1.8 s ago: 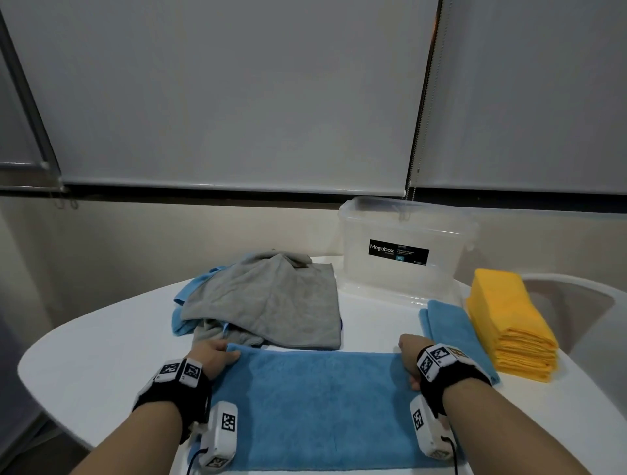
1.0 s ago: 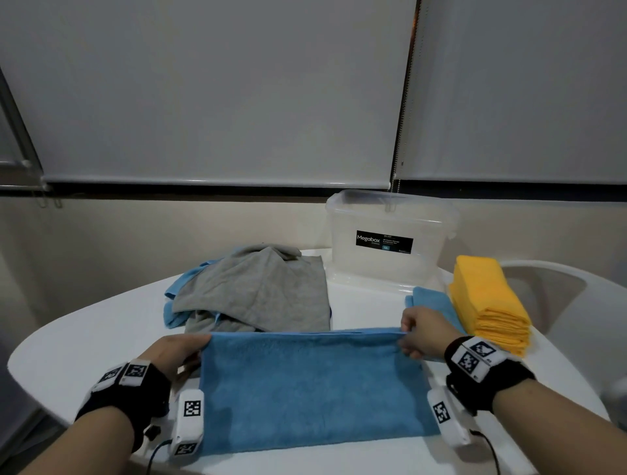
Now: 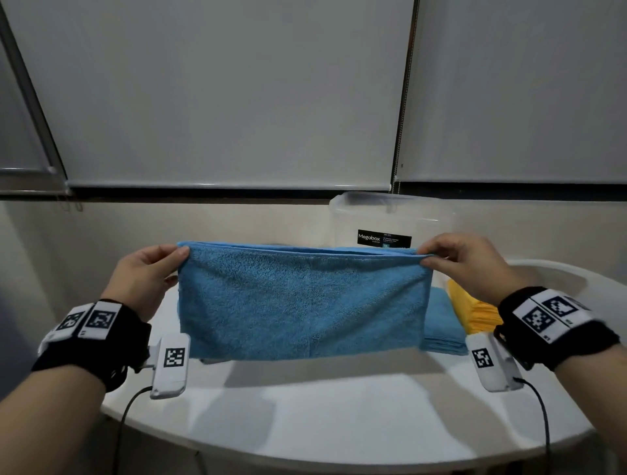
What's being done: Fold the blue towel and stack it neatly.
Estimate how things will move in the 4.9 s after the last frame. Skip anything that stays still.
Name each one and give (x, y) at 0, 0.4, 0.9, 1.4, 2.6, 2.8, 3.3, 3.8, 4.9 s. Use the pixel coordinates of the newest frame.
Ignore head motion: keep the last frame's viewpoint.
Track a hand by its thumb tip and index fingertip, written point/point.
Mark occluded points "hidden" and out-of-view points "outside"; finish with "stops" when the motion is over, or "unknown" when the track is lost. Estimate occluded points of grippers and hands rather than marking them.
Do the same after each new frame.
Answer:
blue microfiber towel: (308, 302) (306, 297) (304, 307) (305, 361) (310, 379) (317, 379) (313, 380) (310, 376) (313, 382)
left hand: (187, 252)/(193, 257) (191, 253)/(192, 253) (186, 262)/(187, 256) (191, 299)/(191, 299) (300, 401)/(301, 334) (297, 408)/(287, 335) (277, 416)/(249, 341) (311, 394)/(311, 353) (214, 368)/(211, 368)
right hand: (422, 263)/(417, 257) (424, 271)/(403, 271) (419, 271)/(416, 273) (415, 310)/(422, 306) (329, 397)/(339, 335) (347, 399)/(373, 331) unknown

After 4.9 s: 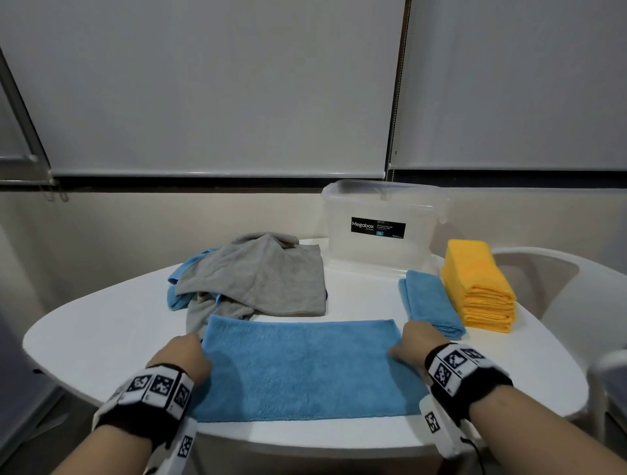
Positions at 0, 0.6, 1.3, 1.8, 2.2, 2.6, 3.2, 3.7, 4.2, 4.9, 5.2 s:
blue microfiber towel: (306, 368) (304, 369) (307, 371) (309, 364) (311, 363) (341, 375) (333, 364) (330, 363) (329, 365) (332, 354) (334, 359)
left hand: (204, 356)/(201, 356) (203, 360)/(195, 364) (289, 336)/(292, 323) (312, 361)/(308, 342) (331, 375)/(309, 350) (320, 386)/(347, 359) (302, 373)/(315, 339) (289, 351)/(284, 320) (317, 355)/(303, 323) (346, 410)/(326, 348) (335, 409)/(316, 355)
right hand: (392, 349)/(402, 344) (395, 354)/(400, 352) (322, 351)/(336, 338) (313, 359)/(323, 343) (328, 365)/(316, 359) (364, 341)/(349, 334) (364, 363)/(353, 359) (363, 323)/(352, 327) (337, 348)/(350, 314) (339, 422)/(330, 358) (379, 400)/(375, 386)

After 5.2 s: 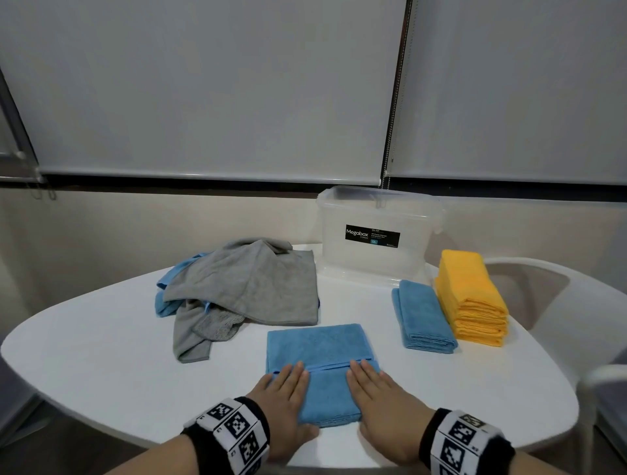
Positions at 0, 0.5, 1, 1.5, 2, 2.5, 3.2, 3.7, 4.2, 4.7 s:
blue microfiber towel: (324, 372) (322, 372) (322, 373) (322, 359) (320, 357) (321, 358) (327, 356) (327, 356) (343, 396) (414, 293)
left hand: (324, 427)/(307, 368) (283, 417)/(294, 357) (286, 394)/(289, 393) (285, 338)/(279, 351) (271, 331)/(263, 338) (270, 335)/(257, 338) (301, 328)/(295, 317) (317, 352)/(302, 332) (330, 387)/(318, 373) (397, 290)/(395, 287)
right hand: (369, 417)/(366, 401) (372, 418)/(345, 356) (380, 403)/(357, 377) (367, 343)/(371, 353) (366, 342)/(372, 350) (370, 343)/(371, 344) (365, 321)/(360, 316) (340, 373)/(348, 335) (386, 390)/(365, 351) (414, 324)/(428, 289)

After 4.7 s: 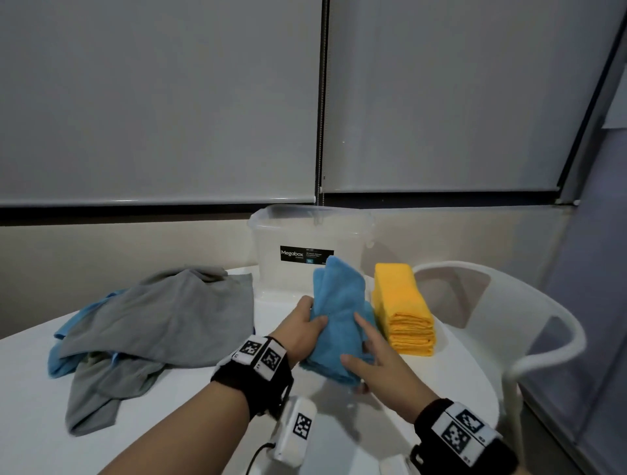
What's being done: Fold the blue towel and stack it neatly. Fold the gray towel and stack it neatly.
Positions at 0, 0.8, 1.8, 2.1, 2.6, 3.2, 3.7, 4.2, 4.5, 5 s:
blue microfiber towel: (338, 319) (360, 321) (358, 329) stops
gray microfiber towel: (174, 316) (174, 316) (175, 318) (164, 311) (145, 313) (194, 291) (227, 255) (218, 304) (217, 306) (210, 327)
left hand: (324, 315)/(323, 313) (357, 340)/(356, 327) (174, 364)/(178, 342) (157, 374)/(167, 368) (90, 371)/(97, 366) (175, 347)/(185, 327) (93, 244)/(98, 234) (39, 182)/(35, 172) (43, 183)/(41, 189) outside/(6, 316)
right hand: (340, 352)/(353, 312) (374, 339)/(375, 339) (244, 370)/(238, 381) (226, 330)/(226, 337) (202, 313)/(190, 320) (213, 236)/(199, 236) (302, 171)/(283, 169) (329, 168)/(334, 171) (326, 174)/(324, 171) (364, 287)/(370, 285)

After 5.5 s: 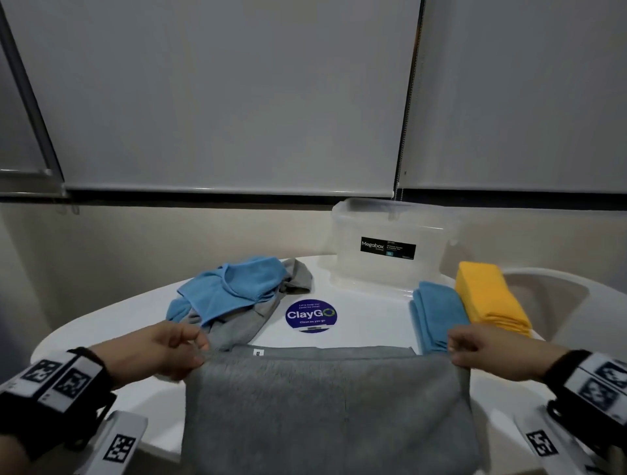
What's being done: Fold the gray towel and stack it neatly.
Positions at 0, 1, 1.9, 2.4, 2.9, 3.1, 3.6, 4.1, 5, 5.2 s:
gray microfiber towel: (331, 411) (321, 399) (300, 389) (305, 337) (319, 340) (324, 333) (312, 401) (310, 400) (318, 392) (320, 392)
left hand: (203, 364)/(201, 364) (232, 360)/(233, 355) (212, 333)/(207, 339) (195, 295)/(200, 293) (206, 291)/(207, 297) (203, 297)/(201, 301) (208, 334)/(202, 338) (250, 348)/(245, 333) (321, 403)/(309, 344) (306, 400)/(284, 341)
right hand: (452, 360)/(461, 361) (394, 339)/(395, 344) (381, 339)/(386, 333) (400, 288)/(415, 293) (425, 297)/(431, 296) (433, 310)/(447, 301) (410, 341)/(415, 346) (371, 344)/(366, 346) (342, 383)/(370, 337) (344, 382)/(382, 340)

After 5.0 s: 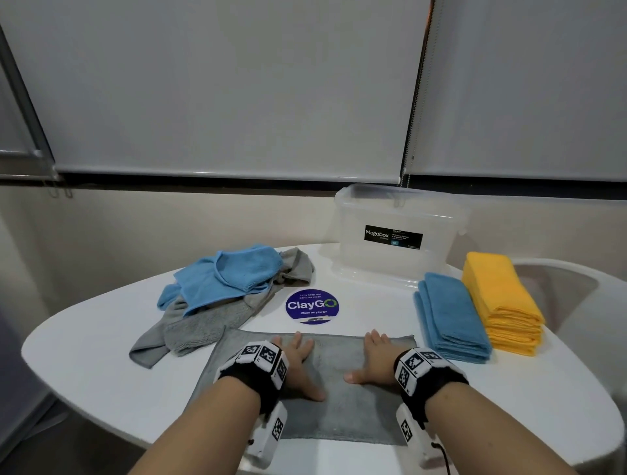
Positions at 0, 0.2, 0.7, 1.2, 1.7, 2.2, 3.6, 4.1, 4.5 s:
left hand: (322, 398)/(310, 335) (307, 394)/(283, 332) (301, 399)/(259, 328) (288, 369)/(253, 332) (286, 370)/(251, 328) (310, 419)/(305, 380) (216, 371)/(207, 373) (224, 377)/(208, 375) (227, 370)/(208, 376)
right hand: (343, 376)/(373, 329) (346, 376)/(386, 332) (352, 375)/(387, 329) (361, 365)/(390, 326) (370, 360)/(372, 327) (327, 427)/(336, 383) (420, 382)/(416, 372) (410, 386)/(425, 373) (406, 387)/(426, 381)

